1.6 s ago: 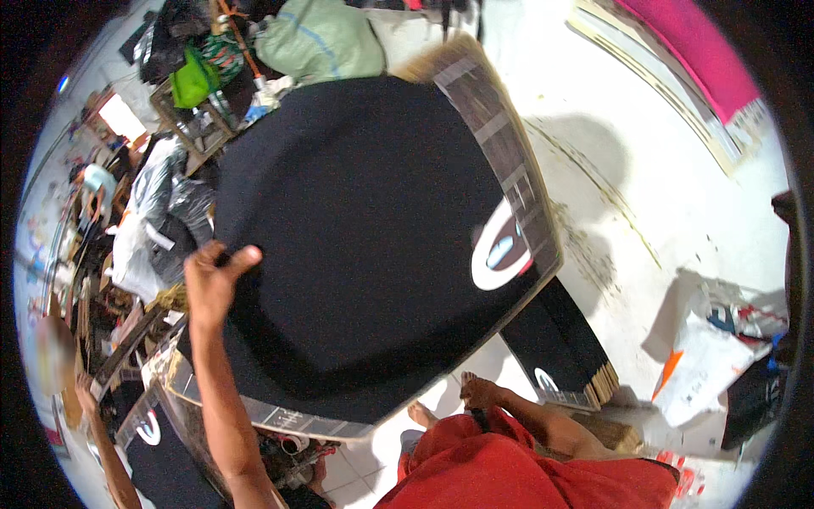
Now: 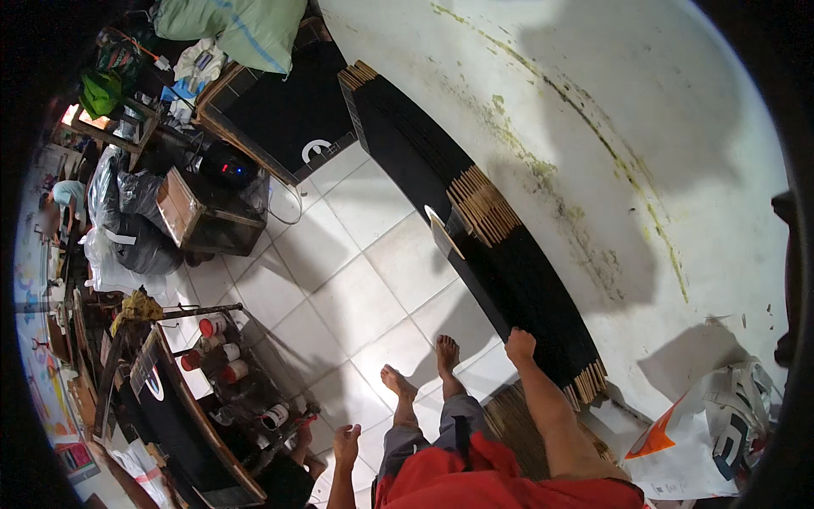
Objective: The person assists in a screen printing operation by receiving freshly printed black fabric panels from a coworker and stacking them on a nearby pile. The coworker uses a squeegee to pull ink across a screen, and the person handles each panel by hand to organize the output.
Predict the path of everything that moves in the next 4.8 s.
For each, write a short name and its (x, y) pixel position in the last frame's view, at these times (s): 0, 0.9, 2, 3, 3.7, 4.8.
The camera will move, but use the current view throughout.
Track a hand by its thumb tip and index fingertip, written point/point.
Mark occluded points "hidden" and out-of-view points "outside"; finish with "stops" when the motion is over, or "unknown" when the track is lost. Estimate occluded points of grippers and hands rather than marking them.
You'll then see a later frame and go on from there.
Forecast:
black printed fabric panel on board: (490, 303) (496, 300) (506, 299) (516, 304) stops
left hand: (359, 429)/(352, 429) (358, 436)/(357, 441) (370, 431)/(370, 435) (384, 438)/(388, 440) (291, 422)/(296, 423) outside
right hand: (512, 341)/(515, 337) (531, 322)/(533, 323) (533, 323)/(536, 317) (439, 313)/(441, 308) (401, 338)/(406, 335) (190, 422)/(191, 418)

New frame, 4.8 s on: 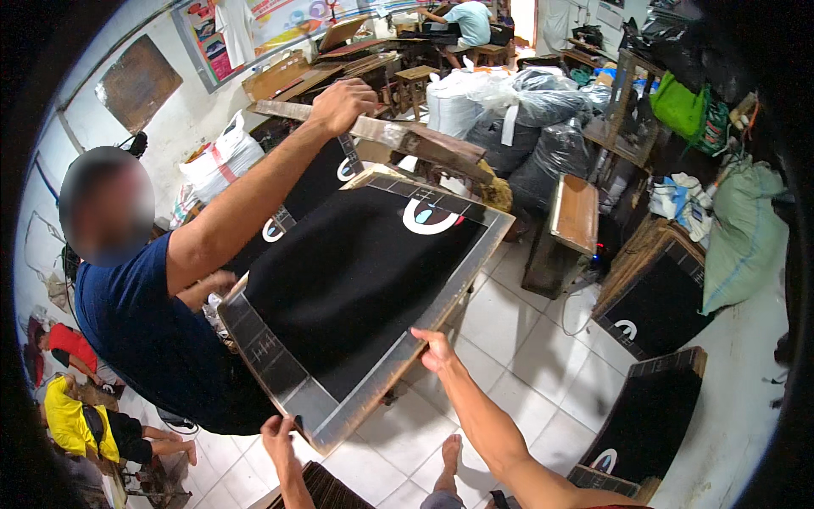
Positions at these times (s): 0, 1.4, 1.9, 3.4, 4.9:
black printed fabric panel on board: (356, 293) (681, 402) (614, 429) (645, 416) (639, 418)
left hand: (285, 418)/(280, 420) (702, 407)/(691, 381) (643, 422)/(652, 404) (496, 499)/(493, 501) (450, 448)/(448, 449)
right hand: (416, 332)/(414, 326) (644, 497)/(661, 481) (637, 466)/(642, 465) (658, 429)/(661, 430) outside

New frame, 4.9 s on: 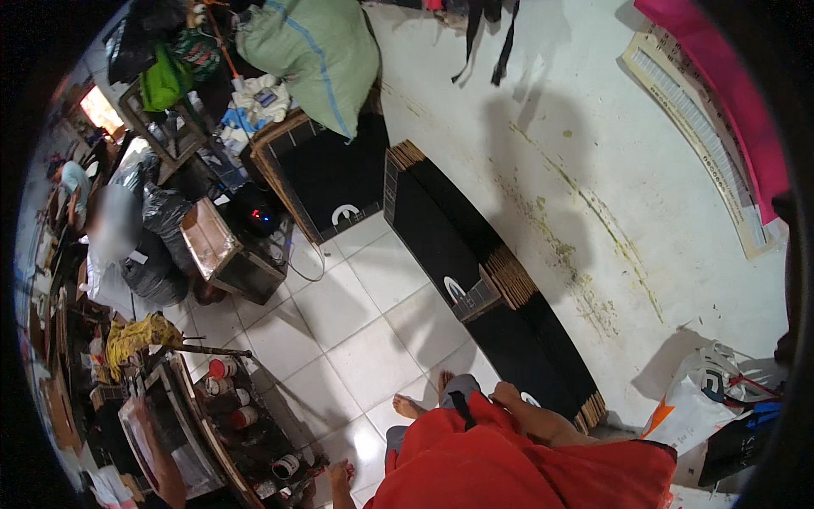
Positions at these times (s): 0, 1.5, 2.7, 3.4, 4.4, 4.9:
black printed fabric panel on board: hidden outside (183, 479) (278, 364) (414, 337) (450, 422)
left hand: (345, 460)/(347, 461) outside outside (182, 458)/(161, 458) (362, 448)/(319, 441) (460, 430)/(457, 415)
right hand: (491, 397)/(498, 392) (390, 396)/(391, 392) (221, 467)/(218, 464) (432, 422)/(413, 393) (467, 475)/(462, 461) (475, 429)/(475, 420)

